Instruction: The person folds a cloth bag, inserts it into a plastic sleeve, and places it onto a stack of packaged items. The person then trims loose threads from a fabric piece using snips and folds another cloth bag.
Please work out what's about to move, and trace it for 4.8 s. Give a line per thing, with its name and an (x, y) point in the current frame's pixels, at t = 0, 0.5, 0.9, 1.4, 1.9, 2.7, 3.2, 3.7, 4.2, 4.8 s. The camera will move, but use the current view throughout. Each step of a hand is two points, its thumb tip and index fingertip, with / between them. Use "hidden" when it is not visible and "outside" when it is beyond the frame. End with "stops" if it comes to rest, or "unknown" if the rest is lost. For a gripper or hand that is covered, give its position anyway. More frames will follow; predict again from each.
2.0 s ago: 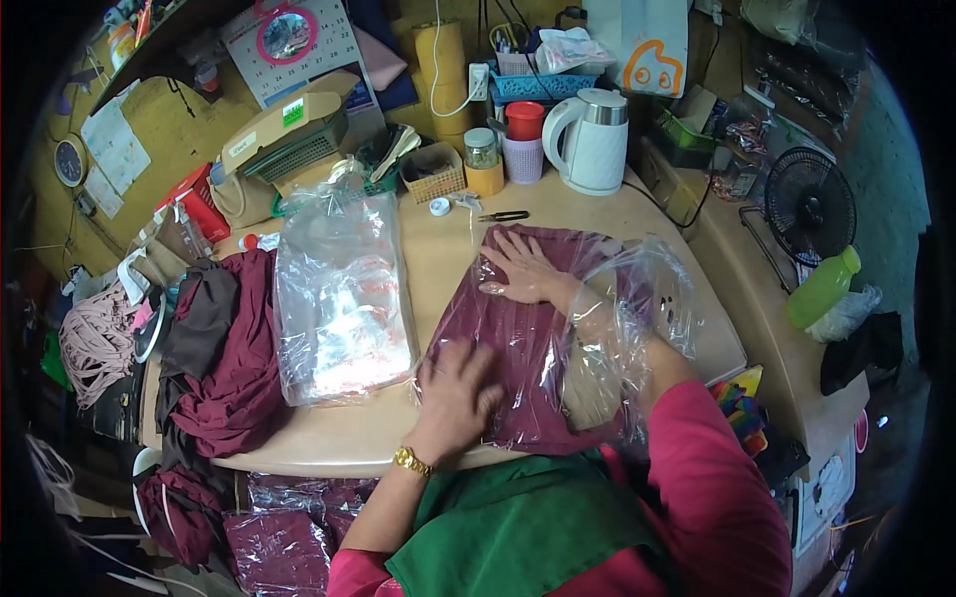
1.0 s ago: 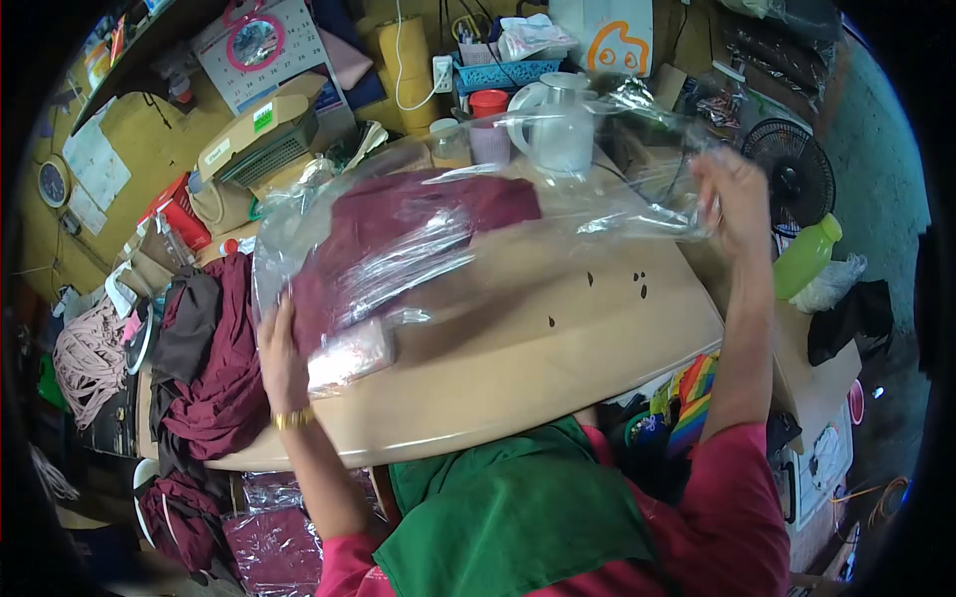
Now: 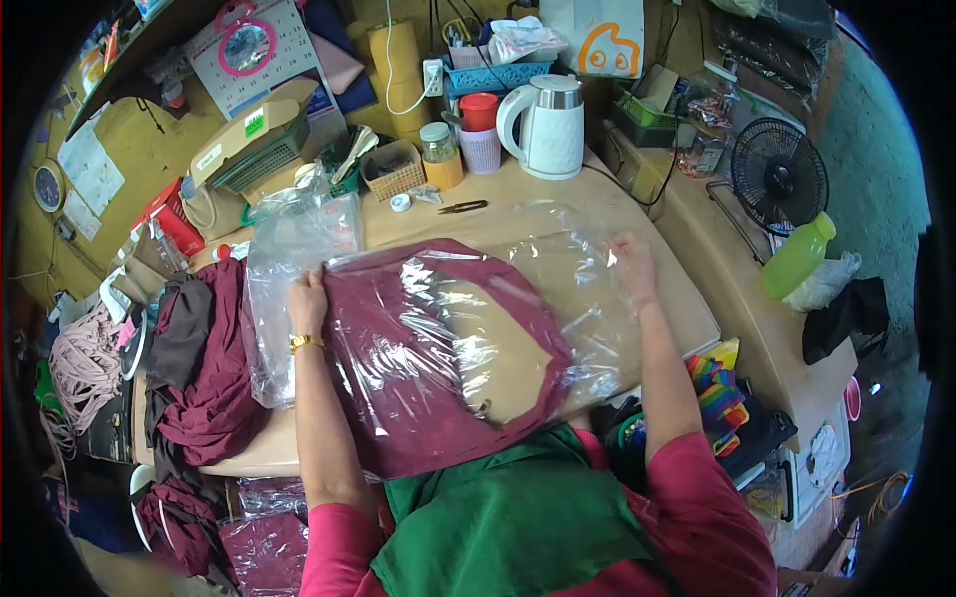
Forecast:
folded maroon cloth bag: (391, 358) (384, 356) (386, 359) (381, 363) (364, 359) stops
clear plastic sleeve: (478, 337) (492, 336) (493, 336) (460, 345) (447, 340) (417, 343) (417, 346) (405, 366) stops
left hand: (323, 265)/(319, 274) (399, 297)/(367, 272) (401, 297)/(370, 271) (398, 294)/(368, 271) (448, 266)/(445, 257) (267, 263)/(263, 265) (256, 261)/(252, 262) (477, 302)/(459, 233) (464, 339)/(481, 336) (470, 334)/(470, 321)
right hand: (612, 242)/(616, 241) (667, 299)/(675, 296) (460, 354)/(451, 305) (612, 288)/(622, 278) (542, 279)/(538, 286) (608, 234)/(616, 242) (621, 250)/(627, 246) (438, 297)/(440, 292) (467, 290)/(463, 276) (454, 302)/(465, 280)

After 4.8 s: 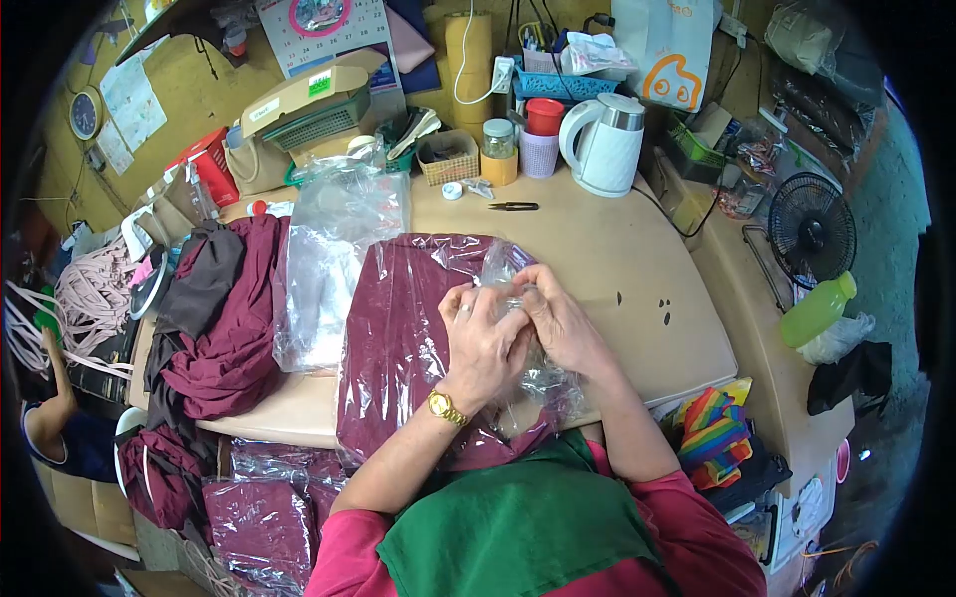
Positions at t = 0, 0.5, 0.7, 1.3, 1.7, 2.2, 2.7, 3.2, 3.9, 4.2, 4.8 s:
folded maroon cloth bag: (400, 340) (400, 340) (400, 340) (400, 340) (400, 340) (400, 340) (400, 340) (400, 340) (420, 334) stops
clear plastic sleeve: (448, 346) (447, 344) (449, 344) (452, 338) (451, 340) (452, 342) (456, 344) (502, 339) (490, 341) stops
left hand: (522, 329)/(526, 316) (508, 343)/(499, 345) (509, 341)/(504, 340) (513, 336)/(514, 330) (521, 345)/(520, 333) (522, 354)/(523, 338) (538, 350)/(543, 333) (476, 314)/(458, 285) (466, 342)/(445, 314) stops
right hand: (516, 295)/(524, 276) (528, 335)/(524, 315) (515, 344)/(514, 333) (539, 350)/(542, 340) (535, 334)/(540, 337) (541, 334)/(541, 328) (548, 332)/(541, 340) (695, 268)/(693, 259) (550, 365)/(574, 335) (615, 344)/(618, 312) (582, 312)/(588, 312)

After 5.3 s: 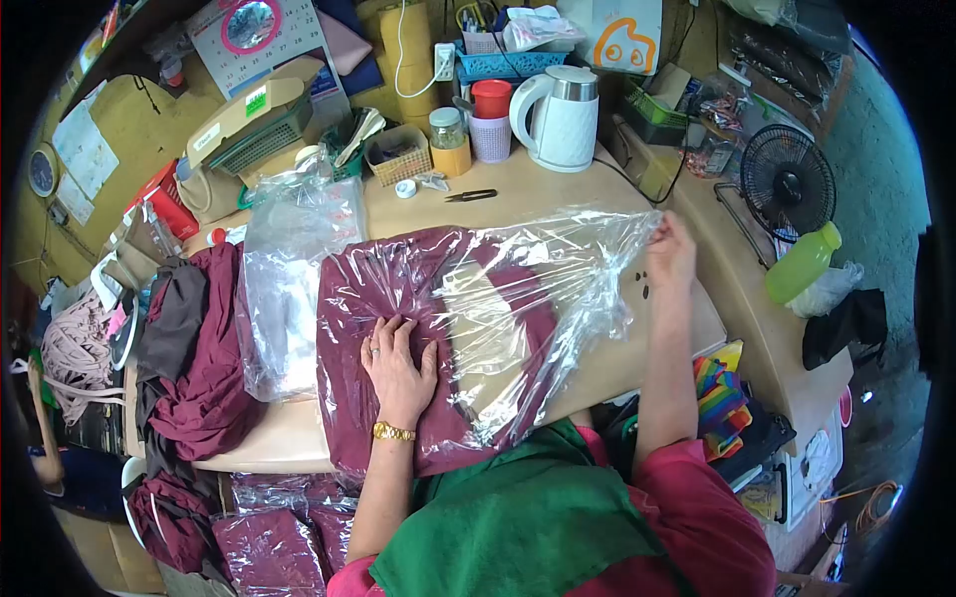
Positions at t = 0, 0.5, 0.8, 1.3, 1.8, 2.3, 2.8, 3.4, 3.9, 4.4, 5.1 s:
folded maroon cloth bag: (385, 346) (396, 339) (524, 234) (551, 273) (556, 296) (565, 288) (537, 306) (227, 476) (297, 544) (243, 559) (236, 559)
clear plastic sleeve: (471, 336) (452, 334) (448, 211) (486, 295) (489, 312) (470, 329) (457, 345) (195, 525) (292, 576) (249, 592) (251, 595)
left hand: (432, 346)/(409, 323) (542, 249)/(539, 237) (218, 177)/(264, 116) (345, 400)/(367, 386) (364, 377)/(360, 371) (335, 334)/(336, 337) (358, 375)/(306, 333) (194, 578)/(193, 576) (257, 574)/(247, 593) (253, 586)/(237, 568) (274, 583)/(230, 560)
right hand: (676, 218)/(666, 214) (611, 289)/(579, 267) (703, 278)/(686, 265) (541, 349)/(544, 304) (487, 240)/(496, 211) (505, 252)/(508, 216) (537, 236)/(535, 216) (280, 450)/(239, 415) (358, 505)/(350, 505) (384, 396)/(382, 397) (386, 405)/(382, 405)

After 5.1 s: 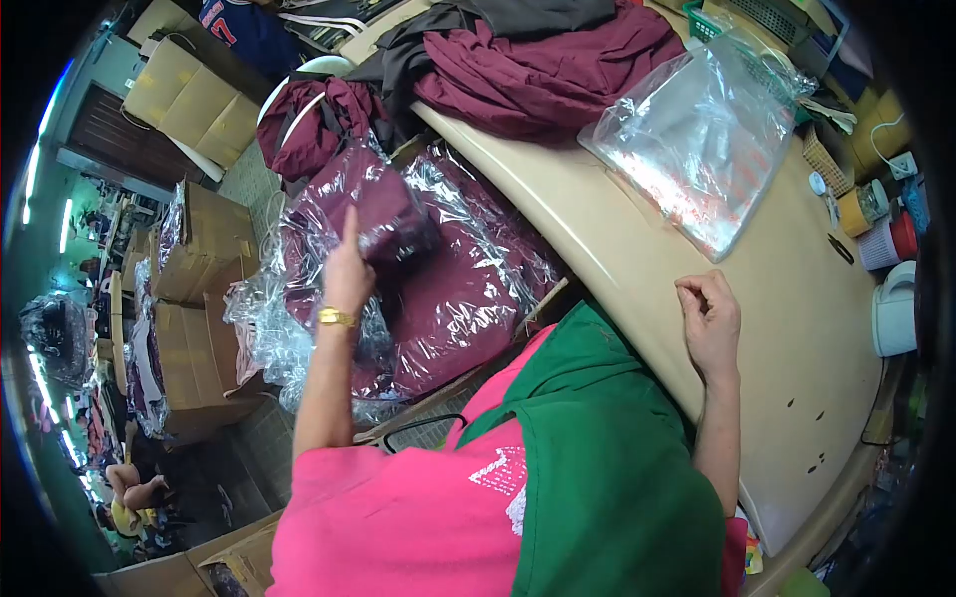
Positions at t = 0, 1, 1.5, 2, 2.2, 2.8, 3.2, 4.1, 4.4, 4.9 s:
folded maroon cloth bag: (366, 216) (421, 265) (438, 268) (510, 280) stops
clear plastic sleeve: (336, 261) (385, 287) (407, 289) (490, 304) stops
black thread snips: (841, 249) (841, 249) (841, 249) (841, 249) (841, 249) (832, 259) (792, 319) (799, 331) (802, 332) (785, 374)
maroon cloth bag with dark lining: (541, 48) (541, 48) (541, 48) (541, 48) (541, 48) (541, 48) (565, 33) (573, 35) (564, 42) (724, 10)
left hand: (357, 263)/(346, 206) (498, 315)/(479, 257) (452, 361)/(445, 313) (480, 315)/(460, 292) (633, 118)/(652, 92) (626, 64)/(591, 34) (624, 78)/(593, 49) (598, 92)/(603, 67) (572, 6)/(564, 21) (879, 166)/(871, 148)
right hand: (687, 292)/(685, 288) (684, 291)/(683, 288) (687, 288)/(685, 283) (805, 293)/(810, 280) (837, 265)/(853, 252) (831, 272)/(845, 266) (799, 335)/(806, 329) (799, 329)/(807, 343) (802, 331)/(809, 344) (850, 350)/(849, 352)

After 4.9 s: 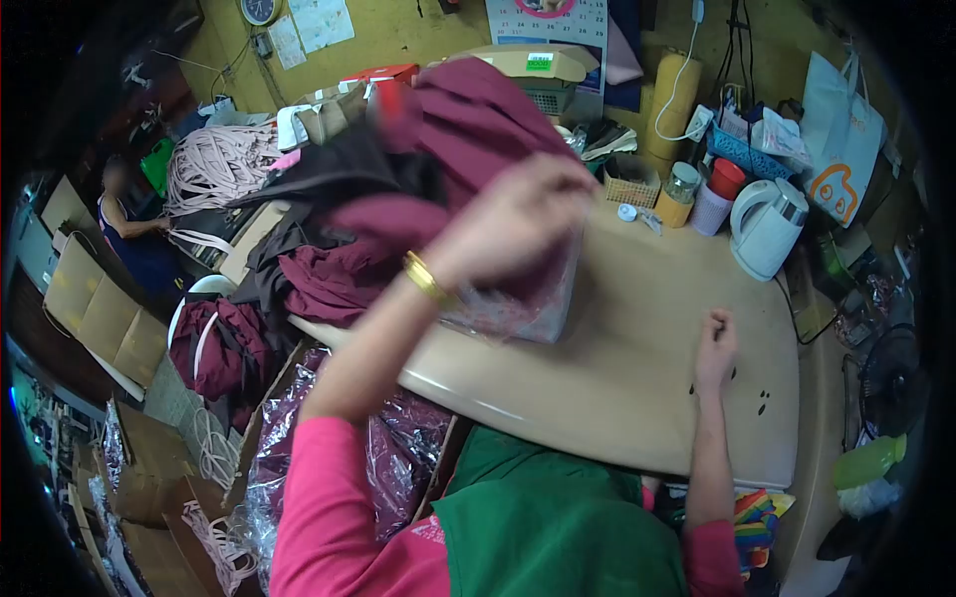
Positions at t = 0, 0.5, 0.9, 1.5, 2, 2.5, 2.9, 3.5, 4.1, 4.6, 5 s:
black thread snips: (670, 374) (672, 415) (713, 383) (686, 358) (619, 366) (590, 347) (581, 362) (597, 363) (591, 352) (586, 359) (620, 340)
maroon cloth bag with dark lining: (448, 172) (592, 366) (662, 387) (661, 398) (652, 389) stops
left hand: (584, 205)/(584, 191) (561, 377)/(570, 334) (524, 353)/(514, 313) (539, 391)/(505, 413) (549, 373)/(548, 327) (563, 389)/(558, 341) (554, 360)/(559, 356) (536, 343)/(537, 355) (541, 335)/(563, 343) (555, 344)/(566, 366) (413, 301)/(445, 310)
right hand: (708, 315)/(710, 316) (680, 421)/(674, 390) (715, 388)/(706, 366) (673, 360)/(669, 347) (597, 354)/(593, 356) (567, 348)/(575, 349) (565, 365)/(574, 362) (572, 365)/(585, 366) (588, 365)/(599, 341) (590, 367)/(597, 364) (600, 332)/(603, 346)

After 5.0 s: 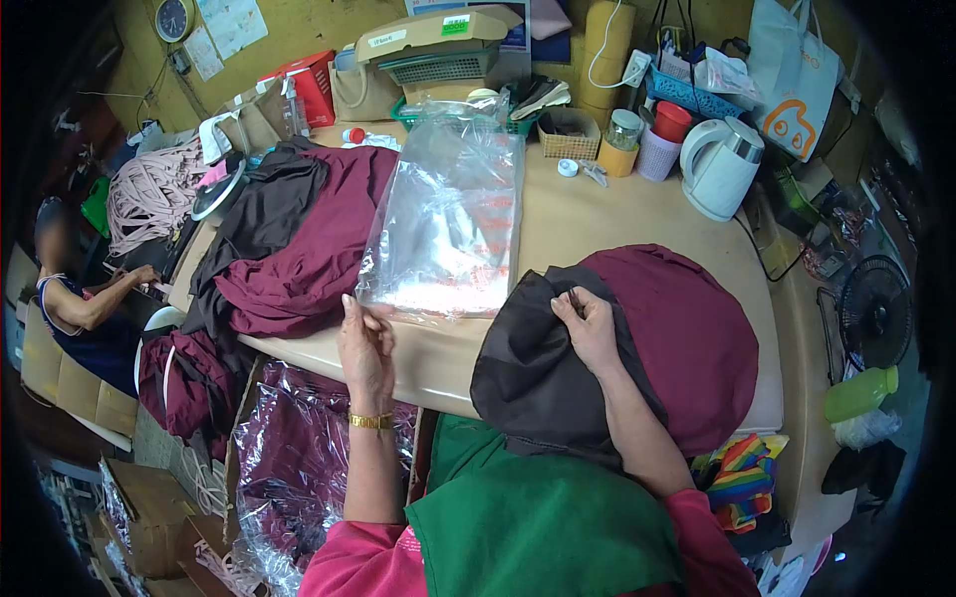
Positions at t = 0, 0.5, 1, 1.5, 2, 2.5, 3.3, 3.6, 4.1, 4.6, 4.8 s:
black thread snips: (577, 304) (574, 302) (579, 299) (580, 284) (560, 316) (562, 307) (531, 309) (571, 277) (592, 257) (587, 262) (573, 258)
left hand: (346, 301)/(381, 305) (461, 277)/(472, 283) (508, 294)/(511, 284) (481, 287)/(469, 258) (492, 293)/(479, 275) (467, 285)/(472, 303) (511, 302)/(506, 316) (456, 284)/(469, 290) (481, 335)/(480, 347) (494, 316)/(491, 319) (478, 321)/(476, 330)
right hand: (552, 300)/(559, 314) (557, 302)/(560, 288) (560, 298)/(563, 284) (552, 279)/(563, 297) (552, 308)/(557, 303) (541, 311)/(553, 291) (541, 325)/(552, 315) (550, 292)/(571, 263) (582, 250)/(589, 248) (577, 258)/(584, 257) (563, 265)/(566, 252)

